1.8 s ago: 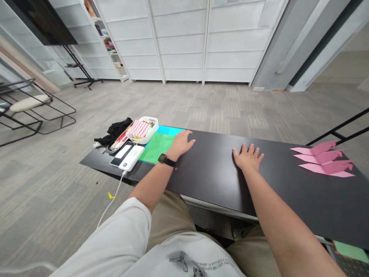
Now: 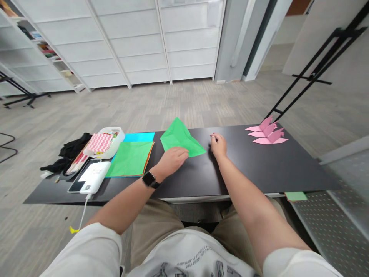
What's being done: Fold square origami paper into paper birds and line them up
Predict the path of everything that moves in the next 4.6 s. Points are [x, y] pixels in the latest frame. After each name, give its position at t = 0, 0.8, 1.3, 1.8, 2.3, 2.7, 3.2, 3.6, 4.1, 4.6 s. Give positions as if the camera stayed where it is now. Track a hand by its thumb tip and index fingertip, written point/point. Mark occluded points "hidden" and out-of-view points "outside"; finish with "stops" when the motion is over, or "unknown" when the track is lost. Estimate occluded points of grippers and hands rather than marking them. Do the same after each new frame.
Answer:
green square origami paper: [180, 141] [195, 157] stops
left hand: [186, 157]/[188, 159] [202, 168]/[199, 154] [203, 169]/[200, 155] [203, 169]/[198, 154] [200, 169]/[193, 154] [183, 155]/[175, 145] [201, 151]/[195, 139] [198, 150]/[196, 142] [196, 150]/[197, 142] [187, 142]/[187, 135]
right hand: [213, 137]/[209, 136] [220, 136]/[215, 137] [213, 140]/[208, 138] [191, 150]/[186, 147] [193, 148]/[190, 140] unknown

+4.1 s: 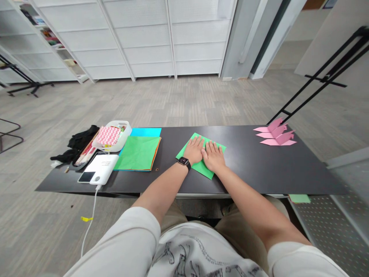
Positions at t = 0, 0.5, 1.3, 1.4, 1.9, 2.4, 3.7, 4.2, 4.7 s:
left hand: [204, 148]/[204, 140] [194, 140]/[194, 133] [198, 144]/[202, 140] [198, 145]/[200, 141] [194, 161]/[191, 156] [201, 175]/[201, 167] [206, 173]/[207, 171] [202, 172]/[207, 171] [188, 161]/[189, 161]
right hand: [202, 151]/[206, 144] [214, 158]/[220, 149] [212, 170]/[211, 161] [204, 170]/[203, 164] [209, 155]/[207, 148] [208, 156]/[203, 152] [216, 158]/[208, 161] [216, 158]/[208, 161] [219, 165]/[208, 156]

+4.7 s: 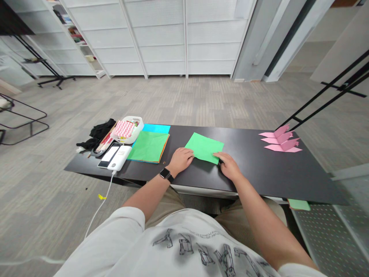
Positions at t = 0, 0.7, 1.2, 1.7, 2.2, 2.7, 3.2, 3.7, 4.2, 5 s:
left hand: [193, 157]/[194, 158] [185, 158]/[190, 156] [187, 156]/[187, 158] [187, 156]/[185, 159] [186, 156]/[188, 152] [203, 159]/[206, 154] [204, 159]/[204, 150] [205, 160]/[204, 151] [205, 160]/[204, 151] [203, 159]/[201, 150]
right hand: [221, 164]/[212, 155] [224, 164]/[217, 160] [220, 161]/[218, 160] [220, 160]/[220, 154] [219, 160]/[215, 157] stops

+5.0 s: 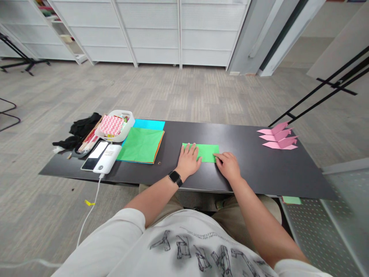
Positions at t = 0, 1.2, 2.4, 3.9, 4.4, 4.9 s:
left hand: [201, 158]/[198, 148] [202, 159]/[199, 148] [191, 158]/[188, 146] [191, 169]/[193, 161] [179, 165]/[182, 160] [205, 163]/[204, 152]
right hand: [217, 158]/[214, 156] [222, 169]/[218, 164] [210, 169]/[206, 164] [212, 169]/[210, 162] [218, 170]/[215, 163] [218, 170]/[215, 162]

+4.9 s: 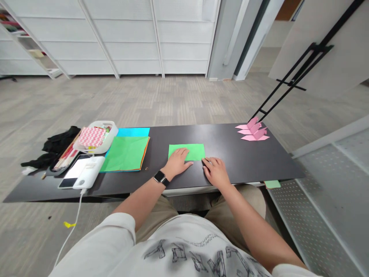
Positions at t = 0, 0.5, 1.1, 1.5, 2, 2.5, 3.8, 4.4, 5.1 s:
green square origami paper: [187, 152] [186, 149] [188, 146] [189, 148] [188, 141] [193, 147] [192, 146] [192, 147] [187, 148]
left hand: [192, 163]/[190, 152] [192, 161]/[191, 147] [192, 164]/[194, 147] [190, 170]/[196, 149] [185, 147]/[190, 147] [183, 150]/[185, 151] [188, 154]/[184, 155] [186, 149]/[183, 149] [181, 147]/[180, 138]
right hand: [205, 167]/[201, 160] [209, 152]/[204, 144] [205, 153]/[199, 144] [206, 146]/[204, 140] [202, 150]/[198, 143] [198, 152]/[195, 152] [200, 151]/[198, 147] [200, 151]/[197, 143] [195, 143]/[189, 138]

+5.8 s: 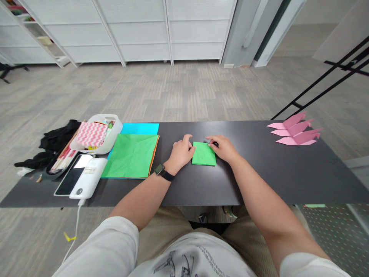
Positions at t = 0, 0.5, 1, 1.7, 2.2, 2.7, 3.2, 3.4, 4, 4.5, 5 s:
left hand: [193, 148]/[193, 138] [193, 150]/[194, 140] [197, 151]/[198, 141] [204, 159]/[202, 151] [205, 162]/[207, 153] [206, 166]/[212, 158] [209, 173]/[215, 165] [211, 178]/[217, 168] [212, 181]/[218, 169] [213, 179]/[218, 168] [213, 178]/[217, 169]
right hand: [209, 145]/[204, 140] [209, 145]/[205, 140] [209, 145]/[205, 140] [215, 148]/[213, 146] [216, 154]/[213, 148] [216, 160]/[212, 152] [217, 167]/[212, 153] [220, 160]/[212, 152] [216, 151]/[218, 139] [216, 145]/[219, 135] [216, 157]/[218, 142]

